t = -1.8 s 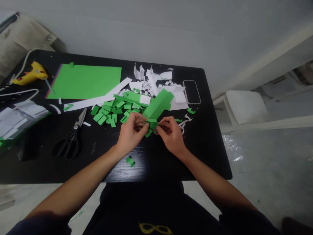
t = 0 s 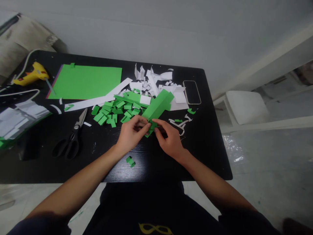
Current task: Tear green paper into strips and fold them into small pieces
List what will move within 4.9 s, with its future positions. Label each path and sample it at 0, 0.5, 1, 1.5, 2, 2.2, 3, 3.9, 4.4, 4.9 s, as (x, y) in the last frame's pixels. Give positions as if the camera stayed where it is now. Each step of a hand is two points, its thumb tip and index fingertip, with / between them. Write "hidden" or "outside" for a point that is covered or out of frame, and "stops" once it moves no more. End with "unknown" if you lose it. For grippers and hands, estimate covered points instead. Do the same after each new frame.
right hand: (156, 129)/(151, 121) (154, 130)/(152, 120) (153, 130)/(152, 122) (155, 124)/(157, 118) (154, 126)/(157, 122) (153, 128)/(156, 123) (153, 130)/(155, 124) (154, 128)/(155, 126) (150, 134)/(154, 127) (152, 130)/(155, 124)

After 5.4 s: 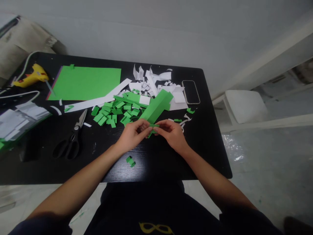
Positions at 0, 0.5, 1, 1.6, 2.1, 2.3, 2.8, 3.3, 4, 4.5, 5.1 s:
small creased green paper rectangle: (154, 126) (153, 130) (152, 131) (135, 136) (135, 136) (135, 136) (135, 136) (135, 136) (135, 136) hidden hidden
large green paper sheet: (87, 84) (87, 84) (87, 84) (87, 84) (87, 84) (87, 84) (87, 83) (87, 79) (40, 36) (158, 115) (149, 151)
left hand: (154, 128)/(150, 130) (153, 128)/(150, 131) (152, 127)/(150, 130) (138, 131)/(136, 136) (89, 106)/(90, 103) (86, 97)/(85, 92) (96, 93)/(79, 93) (99, 94)/(88, 90) (29, 73)/(6, 57) (139, 143)/(134, 118) (148, 131)/(143, 118)
right hand: (152, 129)/(155, 126) (151, 130)/(154, 128) (150, 129)/(154, 129) (159, 131)/(164, 143) (154, 138)/(165, 149) (154, 138)/(165, 149) (155, 138)/(166, 149) (155, 138)/(165, 149) (156, 134)/(162, 146) (168, 112)/(164, 105) (164, 122)/(160, 122)

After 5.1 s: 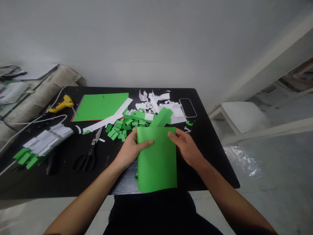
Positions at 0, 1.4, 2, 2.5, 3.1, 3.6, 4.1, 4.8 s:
large green paper sheet: (157, 159) (155, 168) (154, 167) (156, 171) (155, 173) (160, 171) (166, 186) (165, 160)
left hand: (155, 141)/(149, 131) (150, 148)/(145, 141) (147, 148)/(143, 142) (136, 140)/(133, 146) (135, 140)/(134, 146) (142, 144)/(141, 149) (160, 152)/(153, 160) (143, 143)/(140, 146)
right hand: (167, 133)/(164, 134) (167, 139)/(165, 134) (165, 139)/(164, 135) (166, 140)/(164, 135) (164, 140)/(163, 138) (171, 137)/(170, 136) (164, 151)/(163, 142) (182, 161)/(182, 157)

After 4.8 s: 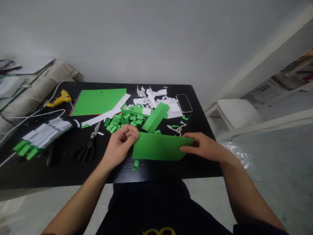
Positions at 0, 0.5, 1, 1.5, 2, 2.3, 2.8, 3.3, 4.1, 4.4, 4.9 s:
large green paper sheet: (160, 148) (157, 156) (163, 151) (166, 155) (163, 157) (160, 150) (161, 145) (186, 153) (147, 167) (151, 166) (152, 166)
small folded green paper piece: (135, 164) (135, 164) (135, 164) (135, 164) (135, 164) (135, 164) (135, 164) (152, 148) (156, 144) stops
left hand: (140, 133)/(138, 136) (158, 135)/(155, 136) (148, 138)/(145, 139) (148, 149)/(147, 136) (146, 144)/(146, 135) (141, 136)/(141, 138) (138, 139)/(137, 141) (142, 151)/(145, 151) (128, 150)/(126, 155) (131, 149)/(130, 150) (149, 167)/(151, 154)
right hand: (176, 150)/(177, 147) (160, 147)/(166, 146) (166, 139)/(169, 131) (168, 133)/(171, 124) (165, 134)/(169, 129) (170, 126)/(171, 131) (171, 127)/(172, 133) (184, 132)/(188, 139) (165, 151)/(170, 156) (169, 145)/(169, 146) (154, 156)/(149, 149)

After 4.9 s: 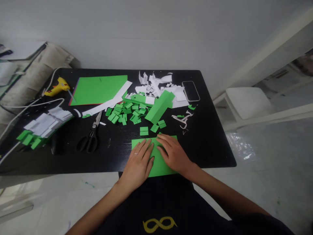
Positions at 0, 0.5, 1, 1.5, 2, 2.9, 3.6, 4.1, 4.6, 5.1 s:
small creased green paper rectangle: (144, 131) (144, 131) (144, 131) (144, 131) (144, 131) (146, 124) (145, 121) stops
left hand: (153, 157)/(155, 145) (152, 156)/(155, 144) (152, 153)/(150, 140) (148, 152)/(148, 139) (147, 152)/(147, 140) (146, 142)/(145, 129) (144, 143)/(145, 146) (144, 143)/(144, 145) (159, 135)/(154, 141) (139, 136)/(134, 143)
right hand: (159, 146)/(153, 140) (157, 150)/(149, 142) (160, 150)/(155, 140) (155, 148)/(148, 141) (156, 147)/(150, 140) (154, 141)/(155, 141) (160, 135)/(164, 143) (178, 134)/(183, 143) (163, 140)/(166, 142) (162, 140)/(166, 142)

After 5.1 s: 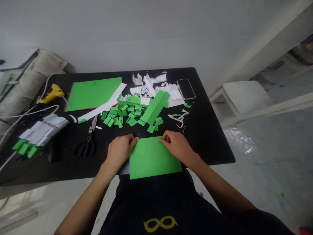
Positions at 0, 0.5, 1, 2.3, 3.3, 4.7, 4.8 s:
large green paper sheet: (154, 157) (154, 158) (154, 157) (155, 157) (153, 154) (150, 132) (150, 130)
left hand: (136, 138)/(132, 145) (125, 138)/(121, 147) (138, 142)/(134, 147) (136, 138)/(131, 145) (135, 147)/(138, 144) (132, 136)/(131, 131) (130, 136)/(126, 126)
right hand: (160, 140)/(163, 142) (160, 140)/(162, 143) (149, 137)/(151, 142) (174, 134)/(177, 140) (168, 157)/(168, 152) (190, 108)/(171, 118) (176, 119)/(170, 121)

